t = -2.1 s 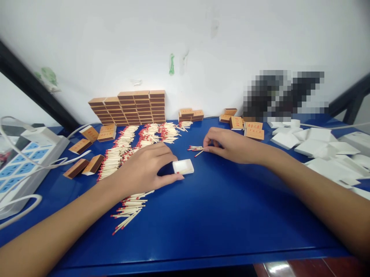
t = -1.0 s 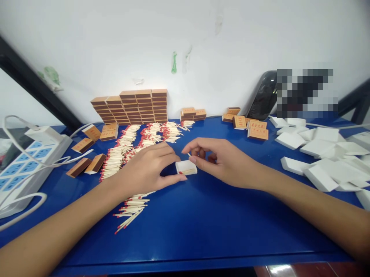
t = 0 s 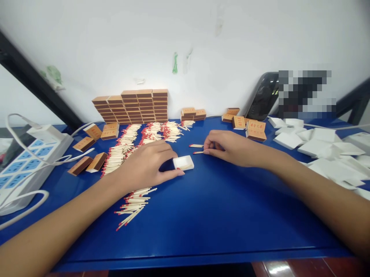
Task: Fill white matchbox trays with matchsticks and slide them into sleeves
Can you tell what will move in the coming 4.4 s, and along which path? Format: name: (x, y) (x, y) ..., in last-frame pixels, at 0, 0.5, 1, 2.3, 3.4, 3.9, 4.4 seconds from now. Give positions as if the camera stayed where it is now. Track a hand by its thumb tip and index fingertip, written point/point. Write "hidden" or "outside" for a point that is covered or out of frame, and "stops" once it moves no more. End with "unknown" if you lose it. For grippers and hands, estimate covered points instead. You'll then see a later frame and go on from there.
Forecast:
red-tipped matchstick: (199, 152) (184, 167) hidden hidden hidden hidden hidden
red-tipped matchstick: hidden hidden (195, 147) (182, 165) hidden hidden hidden
left hand: (183, 172)/(178, 163) (185, 174)/(179, 164) (185, 174)/(179, 164) (184, 173)/(177, 164) (184, 176)/(178, 164) (151, 135)/(149, 136) (144, 151)/(138, 149)
right hand: (205, 150)/(207, 152) (194, 157)/(192, 159) (200, 145)/(202, 148) (188, 163)/(191, 168) (199, 144)/(198, 142) (201, 145)/(202, 148) (201, 146)/(202, 148)

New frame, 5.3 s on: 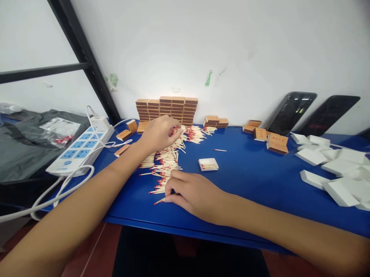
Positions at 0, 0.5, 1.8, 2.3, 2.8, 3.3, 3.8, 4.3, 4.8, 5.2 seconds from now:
white matchbox tray: (208, 165) (208, 165) hidden (206, 157) (205, 157) (203, 153) (205, 156) stops
red-tipped matchstick: (160, 201) (211, 155) hidden hidden hidden hidden hidden hidden hidden hidden
red-tipped matchstick: hidden hidden hidden (158, 196) (157, 204) (202, 152) hidden hidden hidden hidden
left hand: (180, 131)/(179, 131) (193, 146)/(190, 145) (200, 162)/(194, 158) (201, 162)/(195, 156) (202, 162)/(195, 156) (197, 158)/(192, 152) (202, 162)/(196, 155) stops
right hand: (164, 198)/(168, 200) (215, 152)/(215, 158) (201, 163)/(201, 166) (166, 195)/(166, 194) (165, 198)/(166, 198) (207, 152)/(207, 155) (206, 155)/(208, 157) (203, 155)/(203, 157) (168, 197)/(166, 194) (168, 195)/(168, 196)

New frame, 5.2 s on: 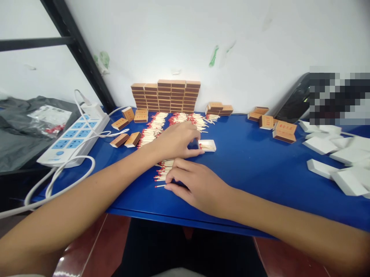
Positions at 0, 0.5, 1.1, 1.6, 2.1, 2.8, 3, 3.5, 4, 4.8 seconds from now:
red-tipped matchstick: (161, 186) (161, 191) (203, 142) hidden hidden hidden hidden hidden hidden hidden
red-tipped matchstick: hidden hidden hidden hidden (166, 181) (165, 186) (176, 177) (203, 143) hidden hidden
left hand: (202, 151)/(194, 145) (202, 152)/(196, 145) (202, 151)/(195, 144) (198, 149)/(194, 145) (200, 151)/(193, 145) (202, 151)/(195, 146) (197, 149)/(194, 145) (201, 148)/(193, 142) (195, 146)/(192, 142) (194, 146)/(192, 142)
right hand: (167, 185)/(168, 186) (167, 186)/(170, 188) (212, 137)/(211, 140) (172, 181)/(176, 177) (176, 176)/(179, 179) (170, 182)/(174, 184) (184, 169)/(187, 172) (208, 139)/(209, 142) (180, 168)/(180, 170) (194, 153)/(195, 156)

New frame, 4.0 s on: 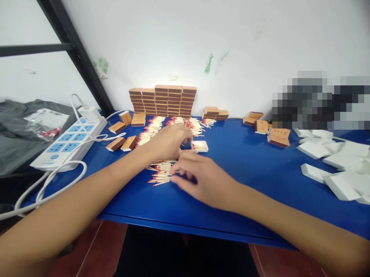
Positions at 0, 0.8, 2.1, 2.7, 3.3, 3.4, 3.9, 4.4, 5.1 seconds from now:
red-tipped matchstick: hidden hidden hidden (165, 187) (200, 149) hidden hidden hidden hidden
red-tipped matchstick: hidden hidden hidden hidden (157, 184) (157, 184) (157, 184) (156, 200) (160, 192)
left hand: (191, 150)/(188, 146) (190, 150)/(188, 146) (191, 152)/(191, 149) (195, 153)/(190, 147) (197, 156)/(192, 148) stops
right hand: (175, 173)/(175, 175) (189, 157)/(190, 160) (182, 168)/(183, 171) (174, 178)/(177, 182) (203, 143)/(206, 145) (205, 140)/(208, 143) (169, 184)/(169, 182) (164, 192)/(167, 187) (165, 189)/(170, 190)

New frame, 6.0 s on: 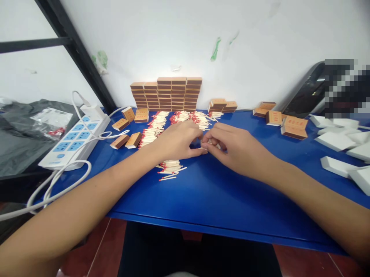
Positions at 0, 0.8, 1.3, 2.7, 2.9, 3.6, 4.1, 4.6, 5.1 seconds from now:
right hand: (206, 145)/(206, 148) (173, 198)/(166, 188) (170, 196)/(161, 184) (179, 183)/(169, 167) stops

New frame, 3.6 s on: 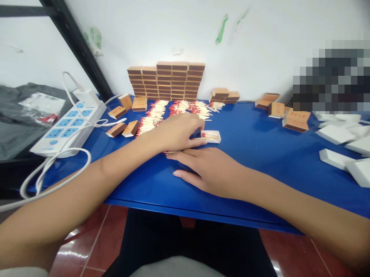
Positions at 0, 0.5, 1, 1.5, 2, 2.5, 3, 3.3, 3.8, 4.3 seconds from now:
right hand: (176, 171)/(167, 158) (176, 172)/(168, 158) (178, 171)/(168, 157) (177, 171)/(167, 157) (178, 172)/(168, 157) (181, 170)/(170, 157) (181, 169)/(170, 157) (180, 169)/(170, 156) (181, 170)/(171, 158) (191, 154)/(188, 157)

